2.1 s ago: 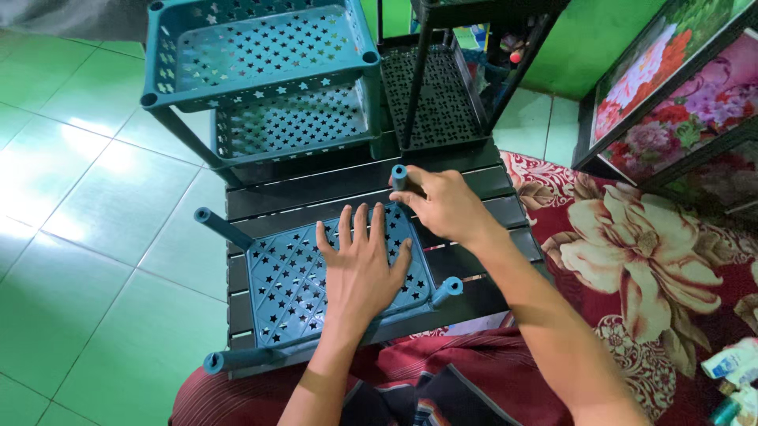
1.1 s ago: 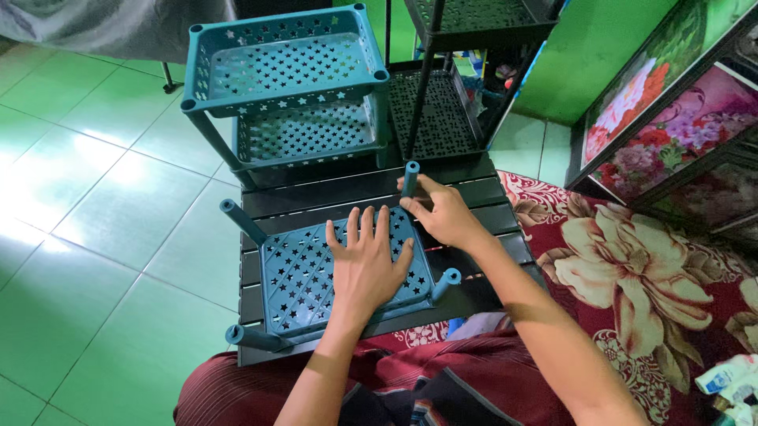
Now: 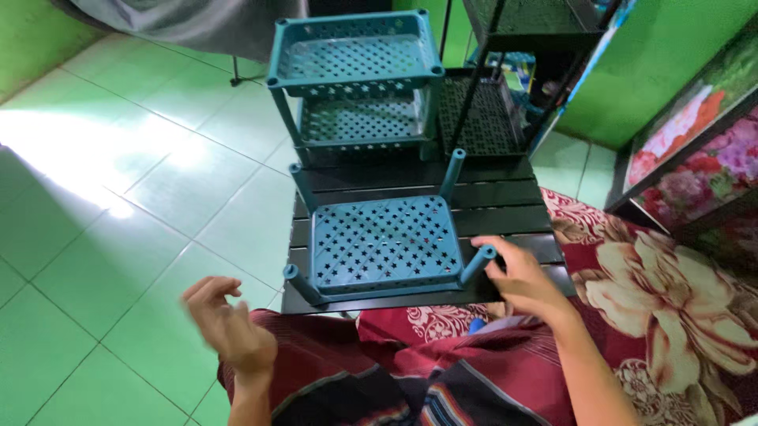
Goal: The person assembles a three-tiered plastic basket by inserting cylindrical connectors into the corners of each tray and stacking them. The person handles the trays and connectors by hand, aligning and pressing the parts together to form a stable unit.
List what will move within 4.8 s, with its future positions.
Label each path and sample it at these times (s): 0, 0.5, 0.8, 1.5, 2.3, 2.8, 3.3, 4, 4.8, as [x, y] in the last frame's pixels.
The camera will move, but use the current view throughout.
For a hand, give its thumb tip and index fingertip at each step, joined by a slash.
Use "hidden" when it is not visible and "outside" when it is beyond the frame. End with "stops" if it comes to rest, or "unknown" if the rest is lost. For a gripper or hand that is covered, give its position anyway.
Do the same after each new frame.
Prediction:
teal plastic tray with four legs: [384, 245] [385, 252] [369, 250] [385, 217] [362, 182] [406, 190] [399, 272] [328, 79] outside
left hand: [238, 300]/[232, 278] [325, 308]/[305, 272] [296, 303]/[274, 271] [257, 208]/[260, 188] [235, 224]/[245, 216] [233, 291]/[257, 294] [284, 222]/[303, 223] [170, 124]/[198, 146] outside
right hand: [486, 266]/[478, 244] [460, 308]/[460, 279] [463, 296]/[459, 265] [497, 182]/[497, 158] [424, 297]/[416, 269] [471, 251]/[450, 212] [501, 226]/[445, 223] [434, 205]/[451, 154] [441, 69]/[456, 76]

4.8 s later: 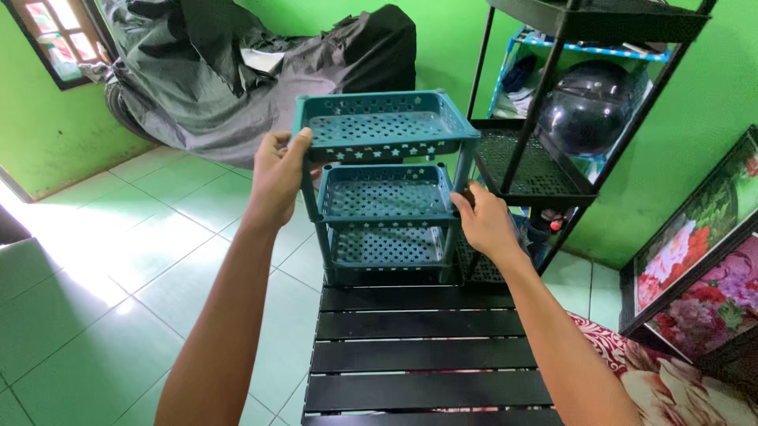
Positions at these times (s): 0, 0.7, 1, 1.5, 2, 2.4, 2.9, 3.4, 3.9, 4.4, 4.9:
teal plastic tray with four legs: [385, 127] [384, 139] [389, 139] [389, 137] [384, 139] [383, 142] [392, 172] [398, 183] [403, 191] [421, 199] [402, 191]
teal two-tier plastic rack: [386, 222] [386, 222] [386, 222] [383, 221] [381, 222] [380, 227] [381, 262] [384, 279] [404, 297] [427, 309] [432, 303]
left hand: [305, 130]/[301, 135] [306, 143]/[307, 148] [320, 211]/[313, 188] [310, 204]/[312, 190] [311, 208]/[310, 193] [305, 211]/[305, 196] [289, 233]/[294, 223] [301, 235]/[302, 225] [309, 220]/[312, 215] [404, 354]/[393, 317] [414, 344]/[399, 322]
right hand: [454, 197]/[465, 202] [454, 208]/[467, 205] [459, 209]/[468, 206] [455, 210]/[465, 209] [456, 211]/[466, 210] [457, 223]/[452, 216] [455, 291]/[450, 273] [455, 323]/[454, 302] [488, 320]/[506, 311] [510, 299]/[507, 284] [501, 293]/[499, 278]

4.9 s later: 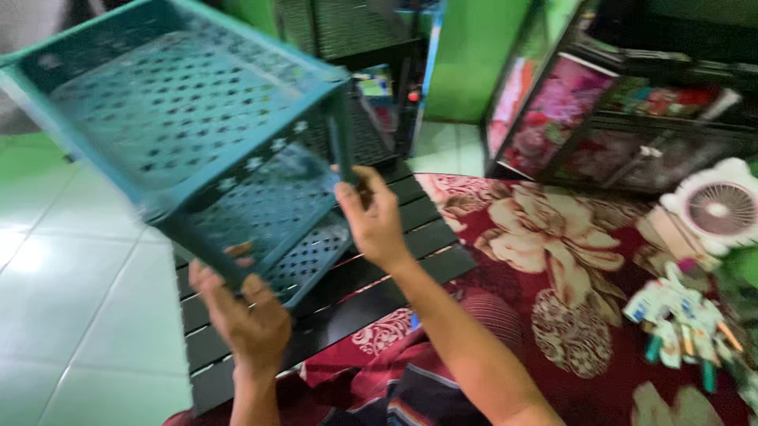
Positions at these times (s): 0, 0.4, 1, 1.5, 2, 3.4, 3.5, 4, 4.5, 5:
teal plastic tray with four legs: [166, 106] [232, 109] [209, 100] [203, 95] [211, 86] [239, 87] [263, 88] [248, 109] [149, 117] [74, 121]
teal two-tier plastic rack: [267, 225] [275, 211] [269, 214] [262, 201] [245, 194] [294, 205] [294, 209] [271, 232] [223, 242] [176, 236]
left hand: [251, 276]/[233, 259] [254, 268]/[220, 245] [206, 263]/[198, 239] [290, 230]/[276, 208] [334, 170]/[321, 154] [42, 240]/[45, 232] [94, 201]/[75, 181] [152, 201]/[149, 188] [127, 296]/[112, 282] [163, 291]/[134, 275]
right hand: [340, 188]/[336, 173] [339, 186]/[338, 170] [334, 206]/[334, 183] [333, 216]/[340, 180] [327, 217]/[328, 208] [373, 192]/[365, 182] [384, 183]/[377, 172] [347, 264]/[354, 250] [341, 192]/[345, 183] [281, 177]/[293, 168]

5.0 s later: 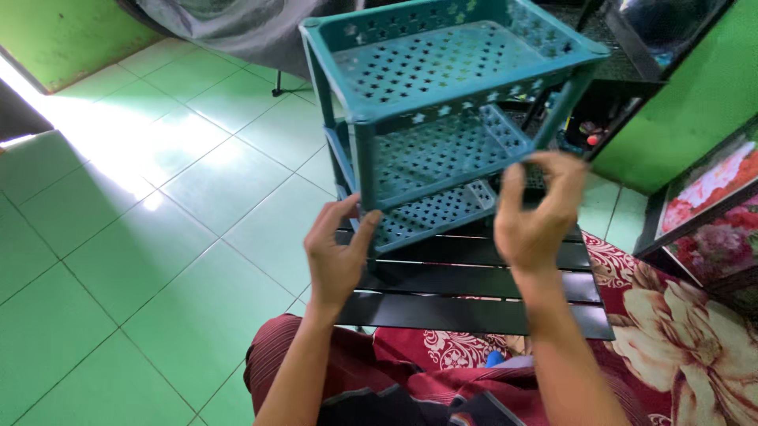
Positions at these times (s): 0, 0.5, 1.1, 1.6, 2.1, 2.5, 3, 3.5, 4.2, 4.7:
teal plastic tray with four legs: [444, 62] [464, 58] [462, 62] [462, 64] [458, 60] [485, 50] [465, 53] [461, 59] [430, 57] [429, 53]
teal two-tier plastic rack: [426, 175] [449, 157] [441, 157] [452, 151] [438, 147] [431, 172] [429, 173] [430, 184] [425, 172] [420, 178]
left hand: [376, 214]/[363, 192] [342, 107]/[328, 72] [347, 95]/[341, 55] [353, 94]/[358, 69] [340, 121]/[326, 94] [407, 215]/[395, 214] [408, 210]/[403, 226] [402, 213]/[395, 228] [357, 192]/[353, 197] [414, 237]/[384, 224]
right hand: [513, 163]/[530, 160] [384, 179]/[397, 164] [386, 193]/[390, 187] [395, 163]/[392, 164] [393, 172]/[398, 166] [337, 51]/[338, 56] [310, 80]/[312, 96] [295, 79]/[286, 71] [551, 104]/[554, 84] [513, 118]/[527, 96]

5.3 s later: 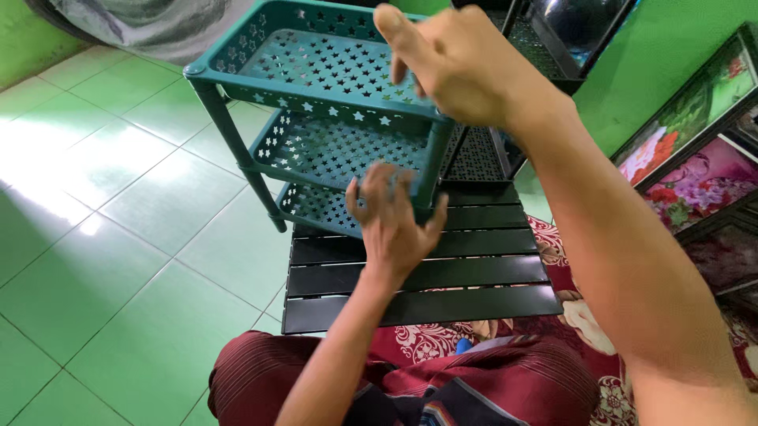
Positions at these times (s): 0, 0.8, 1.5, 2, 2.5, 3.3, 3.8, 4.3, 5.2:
teal plastic tray with four legs: [329, 65] [355, 49] [420, 41] [423, 48] [381, 47] [348, 45] [332, 62] [323, 50] [349, 59]
teal two-tier plastic rack: [338, 166] [353, 156] [351, 154] [351, 163] [371, 158] [350, 166] [349, 170] [335, 169] [353, 165]
left hand: [441, 196]/[409, 186] [411, 220]/[404, 228] [391, 219]/[380, 231] [384, 213]/[380, 231] [362, 210]/[358, 222] [424, 220]/[392, 204] [416, 194]/[412, 204] [399, 198]/[396, 208] [299, 200]/[294, 220]
right hand: [392, 23]/[409, 88] [377, 47]/[446, 92] [276, 48]/[304, 38] [294, 105]/[303, 21] [460, 17]/[451, 28] unknown

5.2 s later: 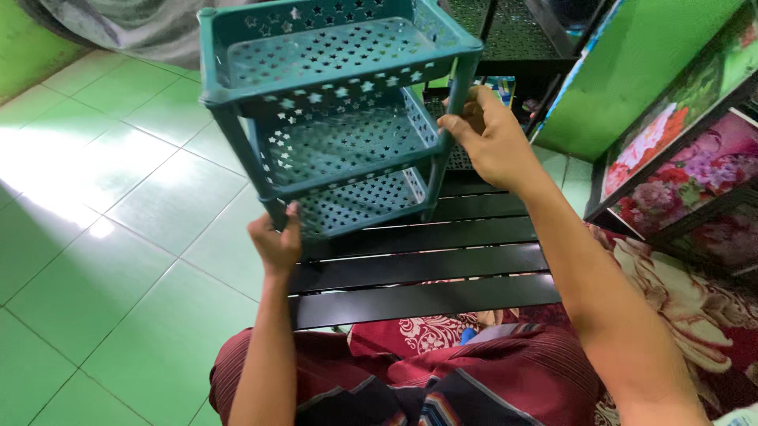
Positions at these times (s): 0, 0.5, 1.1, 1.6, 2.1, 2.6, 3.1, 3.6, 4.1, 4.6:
teal plastic tray with four legs: [334, 57] [330, 55] [334, 68] [329, 65] [347, 64] [335, 56] [345, 60] [335, 76] [334, 81] [349, 46]
teal two-tier plastic rack: [346, 166] [347, 167] [345, 176] [346, 175] [356, 172] [346, 165] [350, 169] [349, 182] [347, 183] [357, 169]
left hand: [293, 204]/[290, 224] [392, 238]/[374, 224] [462, 182]/[450, 189] [454, 177]/[449, 188] [389, 240]/[378, 235] [271, 189]/[277, 185] [285, 194]/[287, 184] [308, 239]/[258, 218] [303, 238]/[266, 223] [332, 257]/[312, 237]
right hand: [447, 120]/[449, 104] [472, 80]/[471, 82] [414, 11]/[408, 22] [400, 29]/[402, 35] [545, 26]/[529, 42] [433, 195]/[440, 182] [426, 199]/[435, 189] [423, 181]/[439, 167] [338, 278]/[344, 248] [413, 223]/[412, 201]

